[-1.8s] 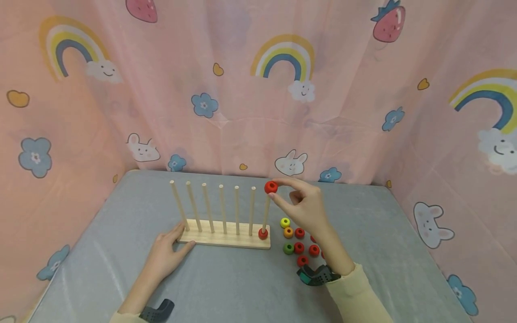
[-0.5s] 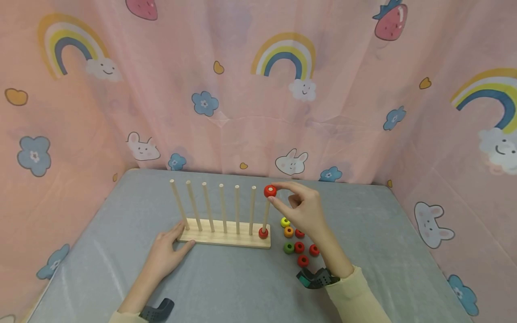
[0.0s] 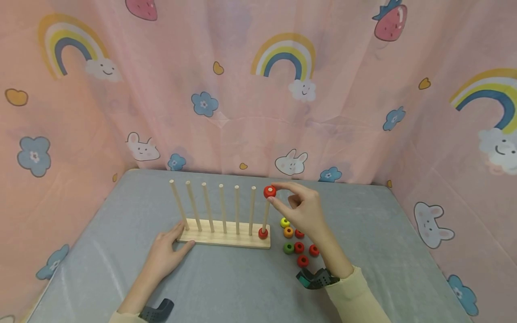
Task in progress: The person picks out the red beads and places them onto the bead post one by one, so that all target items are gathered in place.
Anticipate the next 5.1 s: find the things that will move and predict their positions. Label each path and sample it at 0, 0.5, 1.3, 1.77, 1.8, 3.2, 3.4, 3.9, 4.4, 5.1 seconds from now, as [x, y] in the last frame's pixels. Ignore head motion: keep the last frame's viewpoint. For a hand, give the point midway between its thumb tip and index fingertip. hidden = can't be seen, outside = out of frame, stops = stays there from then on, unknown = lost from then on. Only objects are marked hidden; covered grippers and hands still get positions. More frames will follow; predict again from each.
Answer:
red wooden bead: [270, 191] [263, 230] stops
right hand: [277, 193] [278, 193] [302, 198] [317, 206] [318, 206] [341, 242] [340, 243] [337, 245] stops

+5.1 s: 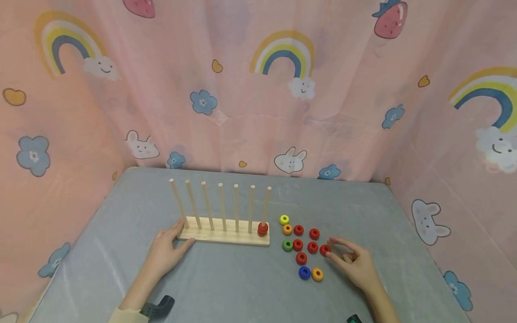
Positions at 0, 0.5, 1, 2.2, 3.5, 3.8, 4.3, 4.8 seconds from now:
red wooden bead: [325, 250] [325, 250] [325, 250] [329, 247] [325, 237] [323, 230] [321, 223] [320, 218]
right hand: [334, 245] [330, 247] [330, 248] [334, 245] [331, 237] [329, 230] [327, 224] [326, 218]

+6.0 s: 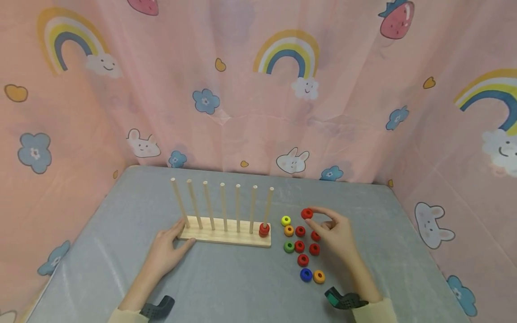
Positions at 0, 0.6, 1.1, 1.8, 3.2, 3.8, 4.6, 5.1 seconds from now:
red wooden bead: [307, 214] [301, 210] [297, 209] [292, 206] [284, 198] [284, 191] [281, 187] [275, 186]
right hand: [313, 214] [308, 211] [304, 209] [298, 207] [292, 198] [291, 193] [288, 189] [283, 188]

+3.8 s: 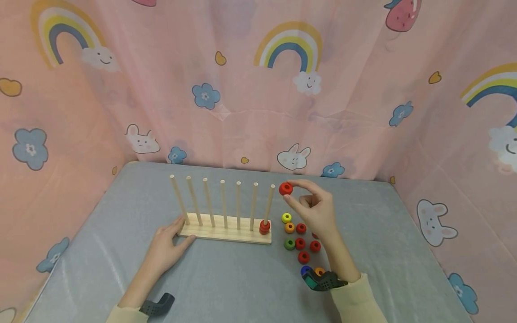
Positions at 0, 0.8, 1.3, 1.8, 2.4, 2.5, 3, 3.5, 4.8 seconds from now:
red wooden bead: [285, 188] [282, 184] [276, 183] [273, 185] [272, 187] [272, 188] [272, 189] [271, 188] [266, 222]
right hand: [293, 190] [289, 186] [284, 185] [280, 187] stops

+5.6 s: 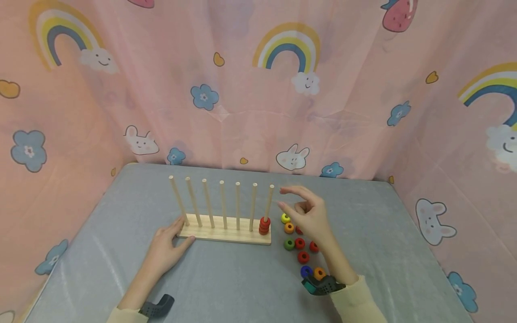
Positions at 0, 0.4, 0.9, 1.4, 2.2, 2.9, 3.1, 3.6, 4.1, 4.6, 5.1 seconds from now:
right hand: [287, 197] [302, 206] [319, 217] [330, 224] [327, 228] [324, 230] [323, 231] [324, 232] [324, 232] [325, 230] [328, 228]

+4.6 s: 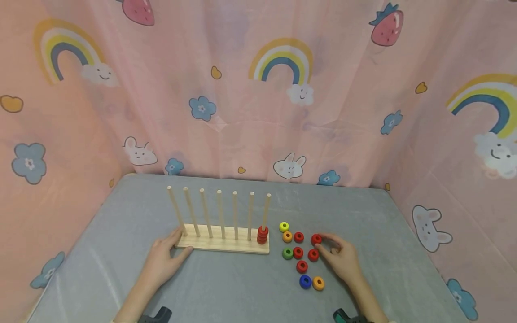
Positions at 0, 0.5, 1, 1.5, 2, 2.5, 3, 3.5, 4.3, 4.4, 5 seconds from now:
red wooden bead: [317, 239] [320, 237] [320, 236] [320, 234] [319, 231] [319, 223] [319, 218] [315, 215] [306, 211] [305, 211] [297, 206]
right hand: [323, 238] [326, 236] [326, 236] [324, 233] [325, 231] [325, 223] [325, 218] [321, 216] [312, 212] [311, 211] [303, 206]

